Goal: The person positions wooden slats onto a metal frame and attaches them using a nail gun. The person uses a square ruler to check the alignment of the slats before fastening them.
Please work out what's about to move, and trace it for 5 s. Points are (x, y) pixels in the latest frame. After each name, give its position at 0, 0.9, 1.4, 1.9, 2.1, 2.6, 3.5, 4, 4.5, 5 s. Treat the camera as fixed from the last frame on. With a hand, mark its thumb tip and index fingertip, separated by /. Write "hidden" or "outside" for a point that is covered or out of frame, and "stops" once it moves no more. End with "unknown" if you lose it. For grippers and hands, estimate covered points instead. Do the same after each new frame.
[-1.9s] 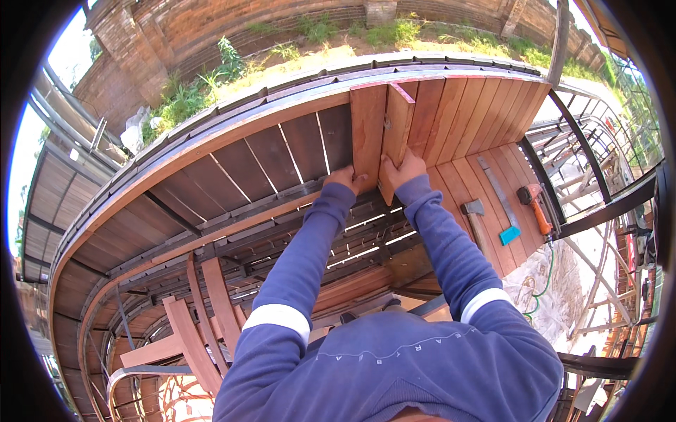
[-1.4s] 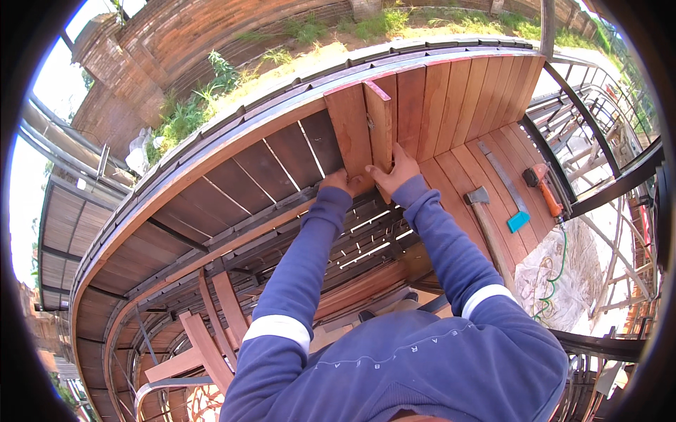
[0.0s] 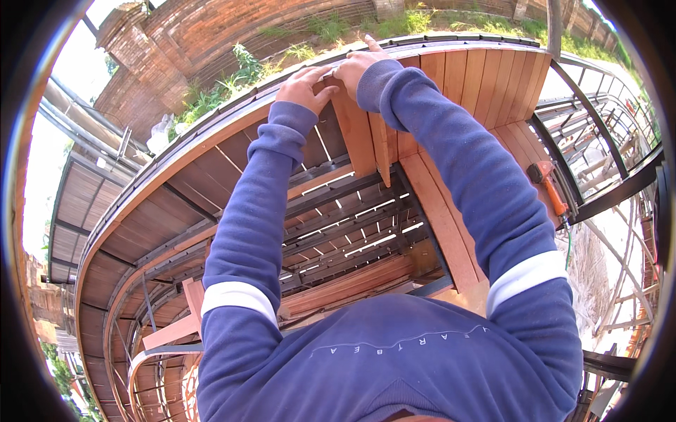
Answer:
orange nail gun: (548, 183) (548, 183) (548, 183) (548, 183) (548, 183) (548, 183) (555, 175) (572, 249) (407, 174) (379, 131)
left hand: (332, 85)/(325, 65) (314, 76)/(310, 68) (300, 79)/(298, 63) (289, 79)/(296, 70) (307, 80)/(313, 65) (330, 101)/(326, 65) (326, 109)/(322, 67) (305, 90)/(326, 66) (306, 88)/(329, 68) (313, 90)/(333, 71)
right hand: (348, 81)/(345, 78) (542, 402)/(522, 372) (551, 386)/(508, 360) (535, 413)/(460, 410) (554, 362)/(458, 344) (520, 190)/(528, 177) (556, 190)/(562, 184) (557, 261)/(564, 243) (388, 192)/(391, 183) (367, 151)/(370, 147)

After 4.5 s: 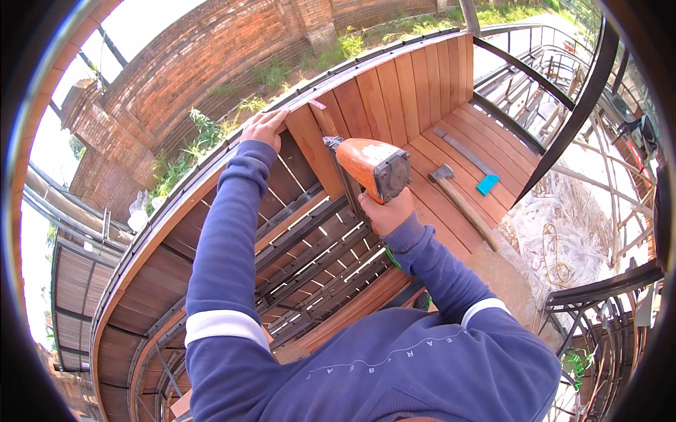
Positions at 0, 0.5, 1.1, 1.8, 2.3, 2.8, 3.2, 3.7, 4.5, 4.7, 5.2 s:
orange nail gun: (372, 174) (334, 148) (323, 143) (322, 146) (326, 146) (362, 213) (358, 216) (357, 217) (407, 198) (483, 185) (502, 152)
left hand: (271, 131)/(287, 110) (278, 131)/(291, 110) (277, 130)/(292, 110) (280, 127)/(292, 109) (281, 128)/(291, 108) (288, 127)/(291, 107) (283, 125)/(291, 108) (283, 127)/(291, 108) (284, 128)/(282, 110) (290, 123)/(289, 109) (289, 123)/(282, 103)
right hand: (363, 198)/(363, 190) (336, 171)/(338, 167) (331, 164)/(333, 162) (333, 166)/(333, 155) (332, 165)/(332, 163) (357, 227)/(358, 219) (350, 226)/(353, 223) (349, 230)/(353, 222) (402, 221)/(397, 214) (489, 217)/(480, 208) (509, 167)/(511, 149)

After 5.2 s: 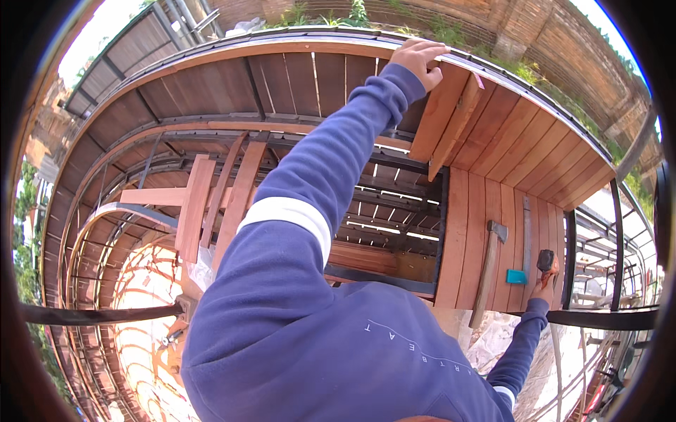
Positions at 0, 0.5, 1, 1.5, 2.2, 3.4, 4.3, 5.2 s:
orange nail gun: (547, 267) (542, 253) (543, 255) (545, 254) (545, 265) stops
wooden slat with metal hinges: (456, 124) (456, 124) (456, 124) (456, 124) (456, 124) (456, 124) (459, 129) (478, 232)
left hand: (438, 67)/(447, 49) (327, 258)/(324, 253) (330, 258)/(327, 256) (332, 259)/(329, 255) outside (293, 253)/(292, 249) (296, 248)/(295, 244) (290, 241)/(289, 239)
right hand: (539, 282)/(553, 273) (537, 268)/(550, 259) (536, 273)/(551, 262) (536, 264)/(553, 256) (392, 265)/(402, 256) (388, 267)/(396, 264) (451, 141)/(464, 147) (488, 229)/(482, 229)

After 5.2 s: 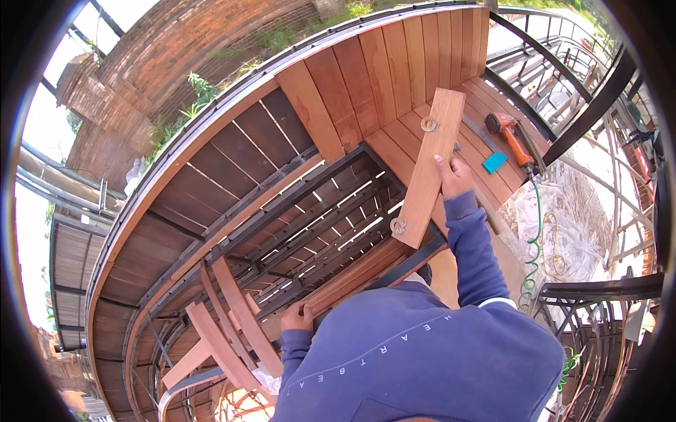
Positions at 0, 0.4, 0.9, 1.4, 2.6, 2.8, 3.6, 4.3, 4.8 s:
square ruler with teal handle: (483, 138) (483, 138) (483, 138) (468, 128) (283, 163) (280, 152) (293, 138) stops
wooden slat with metal hinges: (429, 168) (463, 169) (454, 176) (447, 172) stops
left hand: (306, 305)/(305, 304) (297, 305)/(296, 305) (292, 304)/(290, 305) (290, 306)/(288, 307) (324, 196)/(314, 201) (311, 184)/(301, 187) (317, 177)/(307, 179) stops
right hand: (435, 156)/(431, 160) (465, 155)/(467, 169) (449, 167)/(455, 169) (472, 131)/(474, 126) (409, 184)/(408, 165) (408, 190)/(406, 171) stops

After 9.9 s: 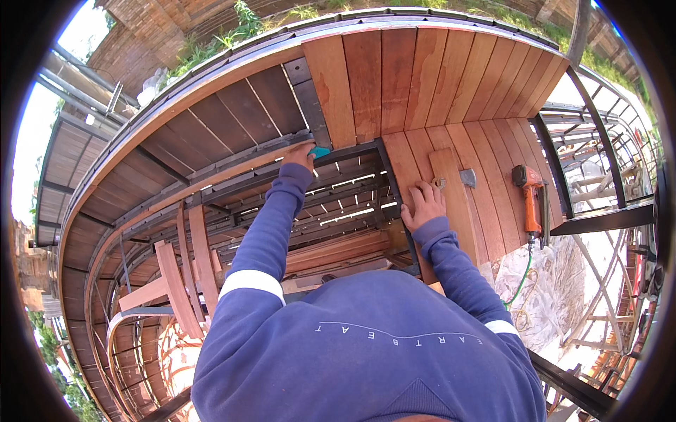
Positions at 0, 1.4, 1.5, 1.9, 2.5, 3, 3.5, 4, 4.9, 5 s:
square ruler with teal handle: (309, 105) (311, 105) (312, 105) (313, 105) (310, 147) (293, 214) (253, 265) (298, 222) (299, 131) (295, 136)
left hand: (312, 154)/(312, 144) (312, 155)/(312, 145) (313, 155)/(312, 145) (314, 154)/(313, 144) (332, 197)/(328, 186) (342, 259)/(338, 250) (293, 255)/(288, 251) (270, 196)/(257, 187) (295, 236)/(293, 231) (296, 238)/(294, 233)
right hand: (407, 208)/(413, 189) (407, 207)/(413, 188) (407, 207)/(413, 188) (407, 207)/(414, 188) (405, 203)/(413, 185) (349, 263)/(344, 249) (305, 247)/(305, 243) (274, 225)/(273, 203) (290, 149)/(302, 105) (293, 161)/(299, 116)

